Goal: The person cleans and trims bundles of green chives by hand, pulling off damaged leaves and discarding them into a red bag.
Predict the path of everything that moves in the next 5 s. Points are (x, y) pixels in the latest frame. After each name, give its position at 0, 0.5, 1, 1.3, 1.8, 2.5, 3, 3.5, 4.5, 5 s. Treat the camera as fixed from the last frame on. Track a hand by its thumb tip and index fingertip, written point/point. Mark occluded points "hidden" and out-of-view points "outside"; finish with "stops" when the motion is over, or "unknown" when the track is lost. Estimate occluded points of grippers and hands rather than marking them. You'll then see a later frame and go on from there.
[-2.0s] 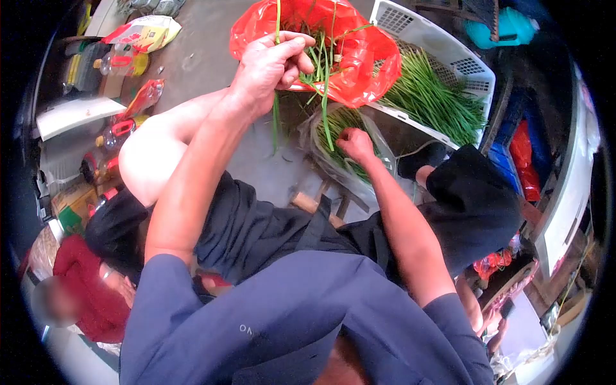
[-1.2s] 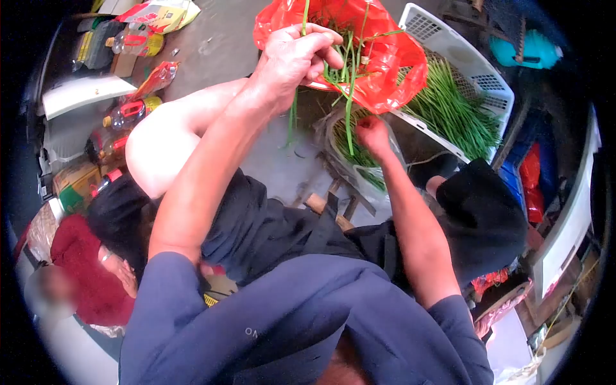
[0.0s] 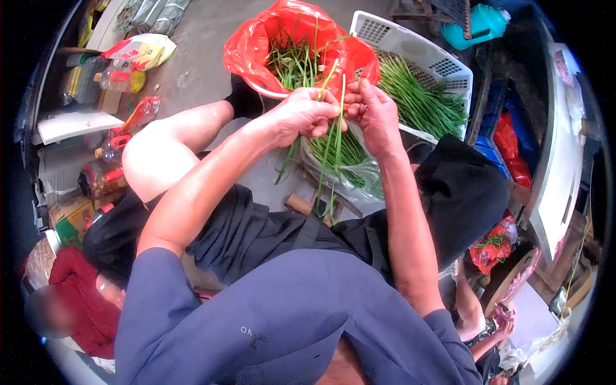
bunch of green chives: (308, 117) (309, 111) (304, 108) (301, 108) (288, 93) (257, 68) (259, 79) (298, 113) (307, 119) (306, 118)
green chive stalk: (338, 135) (315, 135) (309, 138) (301, 134) (295, 125) (261, 67) (265, 75) hidden hidden hidden
green chive stalk: hidden hidden hidden hidden hidden hidden hidden (341, 151) (322, 143) (313, 138)
left hand: (340, 109)/(337, 112) (341, 107)/(333, 111) (333, 99)/(330, 105) (330, 99)/(329, 105) (314, 71)/(313, 78) (270, 34)/(267, 41) (275, 41)/(276, 45) (338, 104)/(335, 103) (343, 116)/(340, 120) (336, 111)/(333, 119)
right hand: (359, 85)/(352, 87) (346, 85)/(342, 102) (347, 79)/(336, 92) (340, 78)/(334, 93) (350, 88)/(343, 102) (317, 146)/(320, 142) (327, 141)/(329, 136) (358, 107)/(357, 112) (345, 93)/(341, 103) (368, 89)/(356, 98)

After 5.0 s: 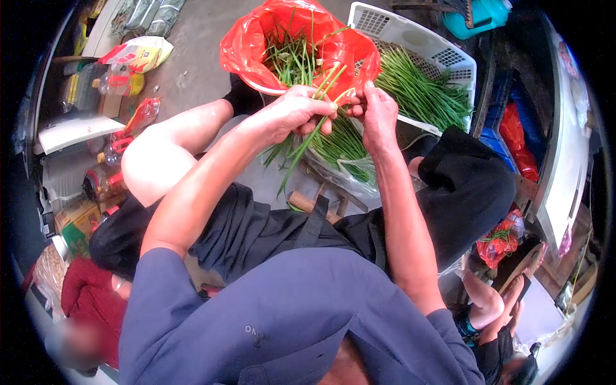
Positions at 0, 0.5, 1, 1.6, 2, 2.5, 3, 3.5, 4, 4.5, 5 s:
bunch of green chives: (304, 116) (303, 113) (297, 103) (253, 84) (254, 81) (252, 74) (265, 88) (302, 121) (301, 118) (298, 110) (266, 77)
green chive stalk: hidden hidden hidden hidden hidden hidden (344, 135) (341, 130) (333, 122) (324, 117) (260, 88)
left hand: (335, 107)/(332, 115) (331, 102)/(332, 110) (324, 87)/(326, 98) (271, 34)/(275, 40) (271, 42)/(280, 41) (271, 40)/(276, 41) (293, 53)/(296, 53) (345, 112)/(344, 112) (339, 104)/(338, 106) (332, 100)/(329, 103) (278, 32)/(293, 43)
right hand: (368, 83)/(355, 92) (343, 87)/(337, 98) (365, 76)/(358, 81) (342, 107)/(343, 121) (323, 136)/(326, 133) (324, 129)/(328, 127) (346, 118)/(346, 116) (361, 88)/(359, 85) (367, 76)/(354, 82) (371, 79)/(361, 88) (333, 134)/(333, 134)

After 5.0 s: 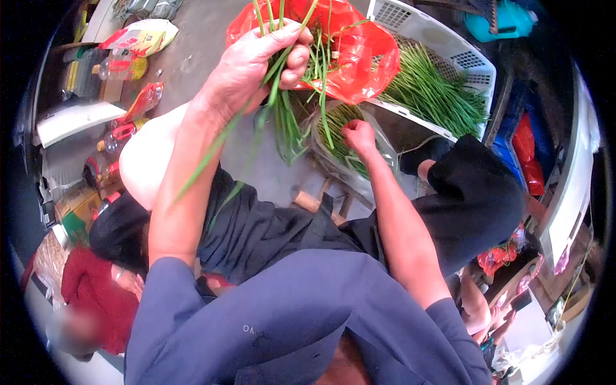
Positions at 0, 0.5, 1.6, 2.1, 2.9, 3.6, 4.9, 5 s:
bunch of green chives: (278, 77) (265, 64) (263, 72) (288, 96) (310, 112) (293, 105) (294, 99) (294, 99)
green chive stalk: hidden hidden hidden (351, 147) (344, 129) (312, 130) (318, 119) (317, 119)
left hand: (295, 26)/(312, 39) (268, 16)/(272, 34) (269, 18)/(270, 41) (324, 64)/(320, 76) (351, 98)/(345, 99) (326, 94)/(323, 95) (327, 77)/(328, 81) (328, 78)/(330, 84)
right hand: (343, 129)/(344, 129) (329, 118)/(331, 114) (336, 121)/(339, 118) (366, 103)/(367, 104) (370, 77)/(360, 82) (368, 60)/(362, 65) (333, 59)/(329, 67) (334, 61)/(327, 68)

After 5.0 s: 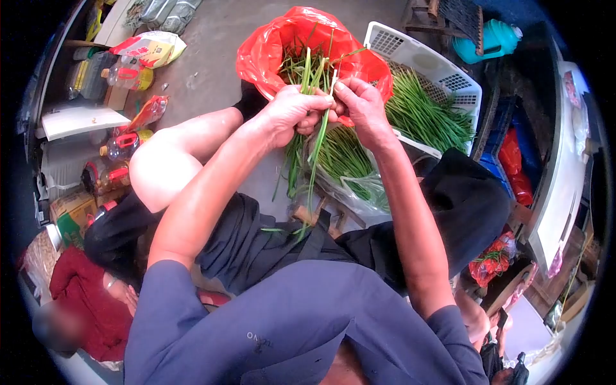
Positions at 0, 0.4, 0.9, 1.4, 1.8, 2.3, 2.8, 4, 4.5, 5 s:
bunch of green chives: (301, 117) (302, 120) (299, 115) (289, 102) (279, 99) (279, 83) (283, 91) (315, 131) (312, 127) (313, 125)
green chive stalk: (321, 137) (318, 139) (311, 124) (289, 111) hidden hidden hidden hidden hidden hidden
left hand: (332, 100)/(333, 105) (331, 101)/(335, 106) (324, 94)/(327, 101) (298, 59)/(306, 67) (290, 45)/(293, 58) (294, 54)/(300, 62) (301, 55)/(303, 65) (350, 117)/(346, 117) (349, 114)/(344, 115) (342, 108)/(341, 111)
right hand: (337, 85)/(330, 91) (340, 81)/(334, 87) (345, 69)/(347, 64) (362, 82)/(358, 84) (346, 147)/(350, 151) (331, 145)/(334, 139) (339, 144)/(340, 142) (375, 93)/(364, 95) (352, 100)/(344, 106) (352, 98)/(344, 107)

